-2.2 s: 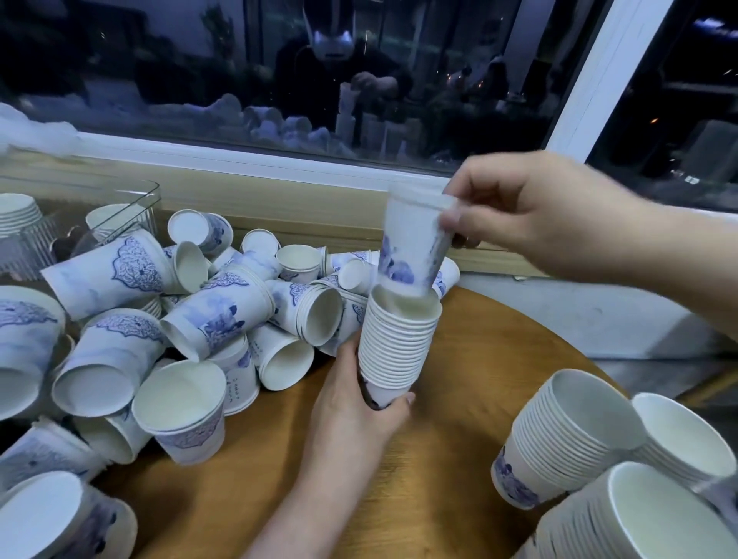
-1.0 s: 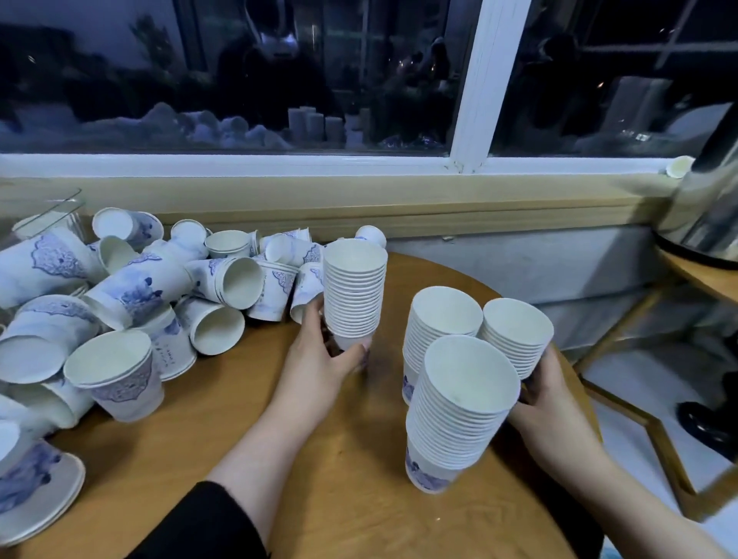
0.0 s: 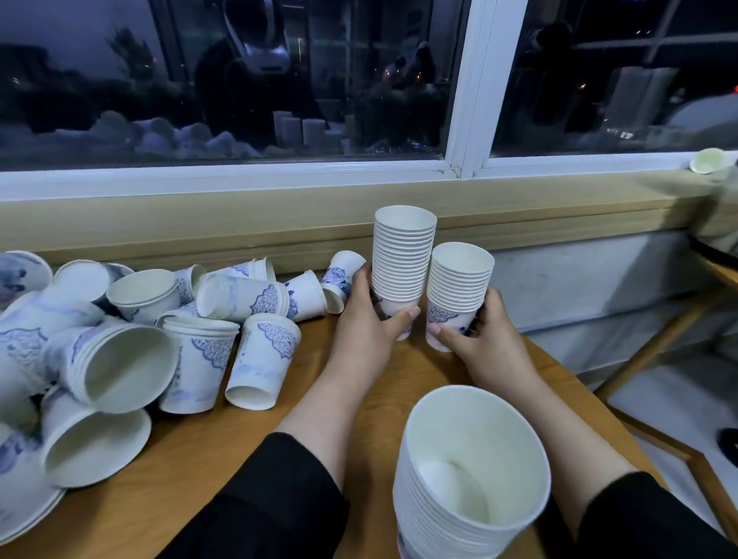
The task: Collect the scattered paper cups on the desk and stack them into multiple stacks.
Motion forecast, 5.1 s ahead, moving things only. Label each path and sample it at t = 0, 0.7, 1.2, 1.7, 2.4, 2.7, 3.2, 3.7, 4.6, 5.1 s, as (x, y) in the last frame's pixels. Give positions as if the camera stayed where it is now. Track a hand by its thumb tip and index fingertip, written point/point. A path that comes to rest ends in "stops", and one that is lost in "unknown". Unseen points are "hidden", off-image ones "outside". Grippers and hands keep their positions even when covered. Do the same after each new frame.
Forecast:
stack of floral paper cups: (467, 478) (467, 478) (455, 439) (415, 352) (430, 314) stops
stack of floral paper cups: outside outside outside (516, 364) (495, 319) stops
nested paper cups with blue ornament: (262, 361) (262, 361) (262, 361) (262, 361) (262, 361) (262, 361) (251, 366) (174, 413) (139, 469) (108, 445)
blue-patterned paper cup: (197, 363) (197, 363) (197, 363) (197, 363) (197, 363) (197, 363) (197, 363) (209, 367) (231, 374) hidden
left hand: (416, 314)/(381, 267) (380, 496)/(378, 404) (471, 554)/(441, 435) (438, 412)/(393, 336) (438, 375)/(384, 314) (272, 442)/(260, 403) (224, 429)/(205, 410) (208, 447)/(164, 415) (149, 509)/(108, 472) (119, 488)/(89, 445)
right hand: (428, 331)/(459, 286) (591, 479)/(545, 439) outside (475, 429)/(514, 372) (534, 362)/(572, 317) (305, 419)/(316, 369) (273, 332)/(271, 329) (218, 381)/(208, 395) (270, 349)/(260, 346) (200, 373)/(163, 387)

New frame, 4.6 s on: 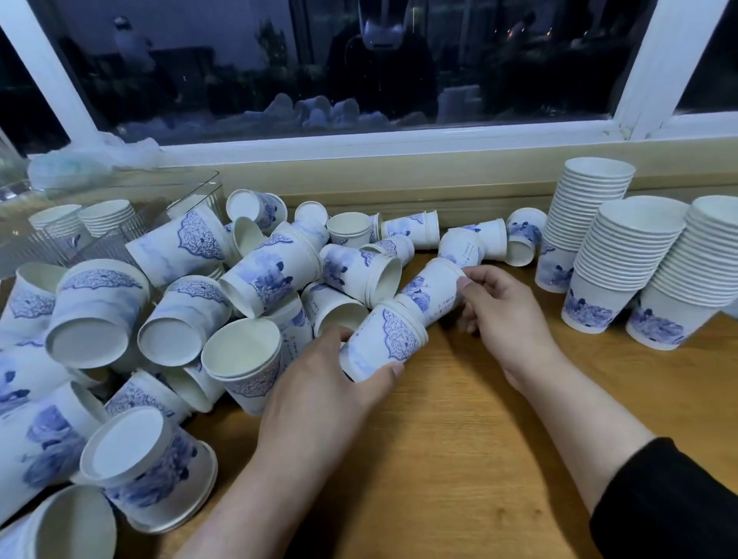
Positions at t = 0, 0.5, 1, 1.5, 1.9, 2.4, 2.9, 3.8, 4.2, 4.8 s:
nested paper cups with blue ornament: (384, 340) (371, 317) (346, 307) (361, 315) (371, 307) (383, 305) (386, 312) (405, 295) stops
blue-patterned paper cup: (361, 274) (361, 274) (353, 257) (438, 240) hidden hidden hidden hidden hidden hidden
blue-patterned paper cup: (460, 248) (460, 248) (460, 248) (460, 248) (460, 248) (453, 261) (457, 227) hidden hidden hidden
blue-patterned paper cup: (488, 239) (488, 239) (488, 239) (488, 239) (488, 239) (488, 239) (488, 239) (488, 239) (465, 225) (466, 197)
left hand: (401, 362)/(363, 338) (387, 341)/(357, 315) (371, 332)/(330, 310) (381, 342)/(338, 309) (388, 344)/(346, 309) (401, 339)/(361, 306) (400, 344)/(363, 316) (419, 332)/(378, 302) stops
right hand: (461, 277)/(455, 273) (434, 277)/(410, 282) (378, 295)/(374, 293) (483, 244)/(473, 246) (451, 259)/(425, 258) (471, 240)/(487, 219) (495, 219)/(485, 219) (477, 249)/(495, 225) (466, 232)/(477, 219) (513, 201)/(517, 174)

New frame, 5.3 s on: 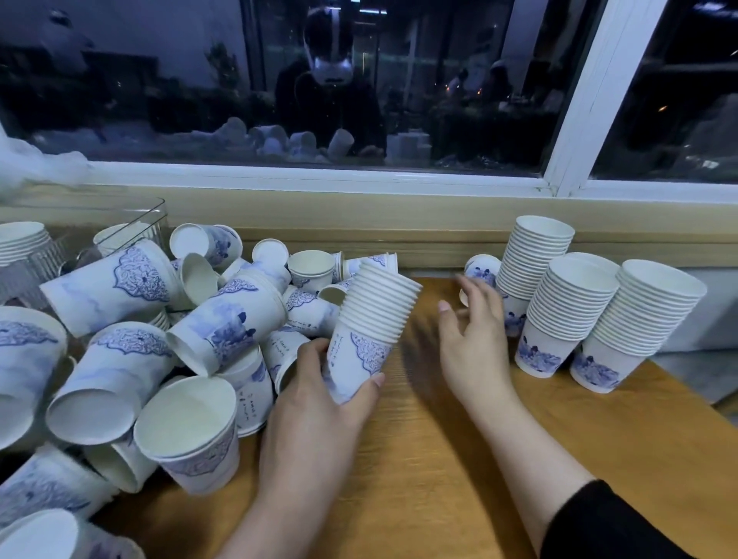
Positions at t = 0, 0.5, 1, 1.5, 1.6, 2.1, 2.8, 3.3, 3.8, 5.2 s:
nested paper cups with blue ornament: (369, 332) (370, 330) (367, 325) (364, 322) (364, 322) (362, 322) (369, 319) (356, 314) (364, 318) (336, 302)
blue-patterned paper cup: (480, 274) (466, 270) (446, 268) (413, 271) (414, 272) (421, 280) hidden hidden hidden hidden
blue-patterned paper cup: (371, 265) (371, 265) (371, 265) (371, 265) (371, 265) (371, 265) (371, 265) (385, 260) (447, 202) hidden
blue-patterned paper cup: (336, 294) hidden hidden hidden hidden hidden hidden hidden hidden (388, 279)
left hand: (383, 376)/(341, 347) (384, 373)/(341, 341) (378, 368)/(337, 338) (377, 370)/(339, 345) (377, 370)/(339, 347) (376, 372)/(336, 346) (368, 368)/(332, 327) (362, 363)/(328, 331) (367, 369)/(331, 332) (355, 355)/(318, 325)
right hand: (445, 301)/(453, 278) (444, 283)/(469, 264) (440, 274)/(463, 256) (419, 259)/(436, 251) (419, 257)/(435, 251) (433, 261)/(433, 260) (446, 267)/(428, 253) (391, 280)/(377, 278) (473, 216)/(481, 188) (375, 305)/(395, 245)

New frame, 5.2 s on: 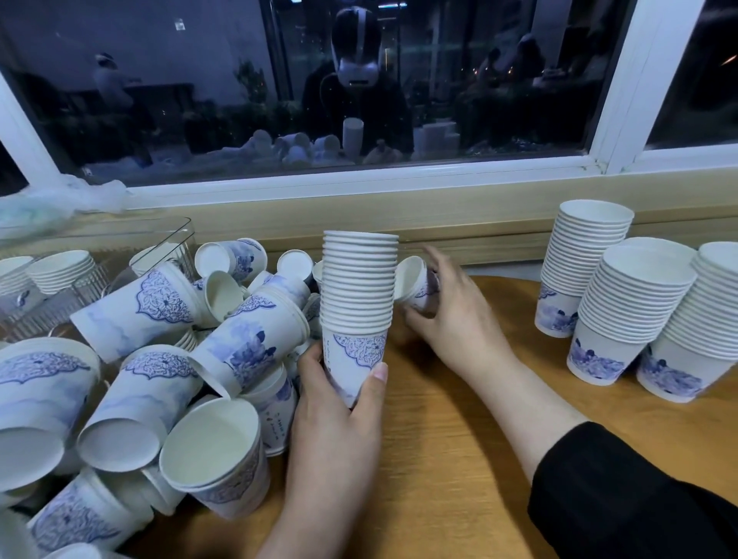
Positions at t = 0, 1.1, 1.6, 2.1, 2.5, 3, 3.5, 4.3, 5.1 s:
stack of floral paper cups: (696, 324) (696, 324) (696, 324) (705, 317) (696, 312) (713, 373) stops
nested paper cups with blue ornament: (357, 315) (412, 329) (471, 320) (483, 272) (494, 259) (501, 261) stops
nested paper cups with blue flowers: (250, 342) (250, 342) (250, 342) (250, 342) (250, 342) (250, 342) (250, 342) (235, 298) outside
double paper cup with blue ornament: (217, 455) (217, 455) (217, 455) (217, 455) (217, 455) (217, 455) (217, 455) (217, 455) (356, 399)
left hand: (383, 369)/(343, 338) (433, 403)/(390, 360) (496, 384)/(451, 346) (504, 319)/(464, 295) (510, 304)/(478, 276) (486, 342)/(474, 315) (367, 444)/(344, 390) (256, 336)/(204, 263) outside
right hand: (404, 311)/(422, 246) (435, 295)/(436, 231) outside (685, 351)/(705, 308) (663, 350)/(679, 303) (721, 350)/(730, 324) (365, 395)/(378, 340) (329, 358)/(316, 323) unknown

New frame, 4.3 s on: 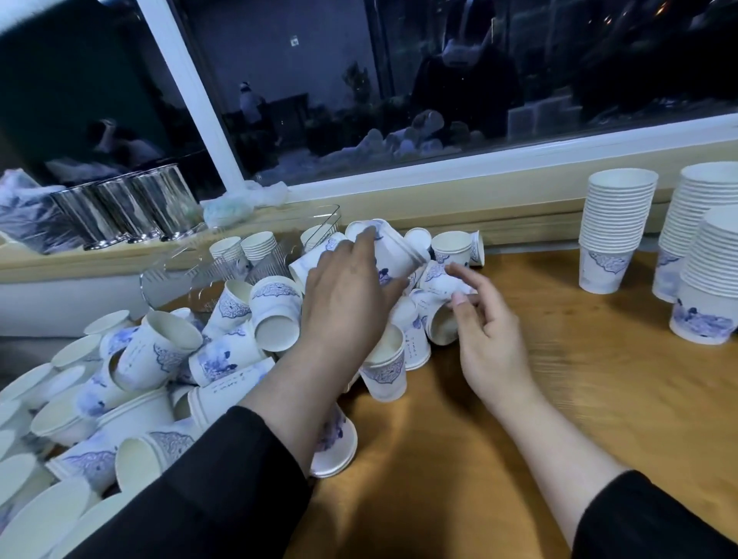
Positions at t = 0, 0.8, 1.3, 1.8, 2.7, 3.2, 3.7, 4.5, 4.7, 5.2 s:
nested paper cups with blue flowers: (386, 254) (405, 424) (388, 420) (400, 448) (388, 441) (390, 443) (395, 449) (382, 433) (384, 432) (398, 436)
double paper cup with blue ornament: (384, 362) (491, 275) hidden hidden hidden hidden hidden hidden hidden hidden
double paper cup with blue flowers: (332, 441) (332, 441) (332, 441) (321, 422) (381, 310) (440, 403) (443, 430) (503, 434) (513, 368) (433, 352)
left hand: (403, 277)/(369, 229) (439, 482)/(390, 400) (414, 481)/(361, 400) (414, 485)/(375, 424) (405, 495)/(367, 418) (403, 494)/(367, 407) (403, 490)/(367, 405) (402, 480)/(361, 407) (402, 482)/(365, 409) (411, 490)/(378, 404)
right hand: (454, 294)/(444, 269) (543, 309)/(525, 333) (375, 419)/(367, 379) (284, 442)/(305, 390) (334, 297)/(338, 265) (371, 463)/(338, 357) (304, 408)/(328, 381) (461, 463)/(472, 395) (484, 394)/(515, 365) (414, 376)/(434, 287)

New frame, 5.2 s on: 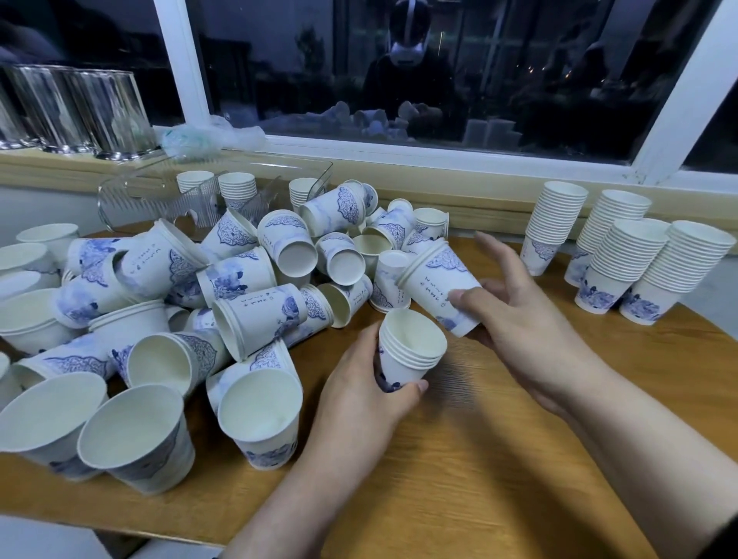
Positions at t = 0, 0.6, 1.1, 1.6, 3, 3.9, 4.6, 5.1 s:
nested paper cups with blue flowers: (408, 349) (407, 348) (380, 331) (375, 325) (392, 329) (390, 322) (392, 324) (371, 311)
blue-patterned paper cup: (391, 279) (391, 279) (391, 279) (391, 279) (391, 279) (391, 279) (463, 242) hidden
left hand: (424, 383)/(400, 321) (423, 383)/(403, 320) (403, 365)/(374, 323) (400, 355)/(368, 314) (410, 370)/(381, 320) (408, 364)/(381, 322) (408, 362)/(378, 312) (400, 348)/(366, 313)
right hand: (448, 292)/(469, 228) (435, 298)/(453, 250) (434, 297)/(437, 276) (376, 290)/(395, 261) (452, 243)/(439, 227) (458, 261)/(436, 254) (491, 223)/(487, 228) (446, 272)/(436, 261)

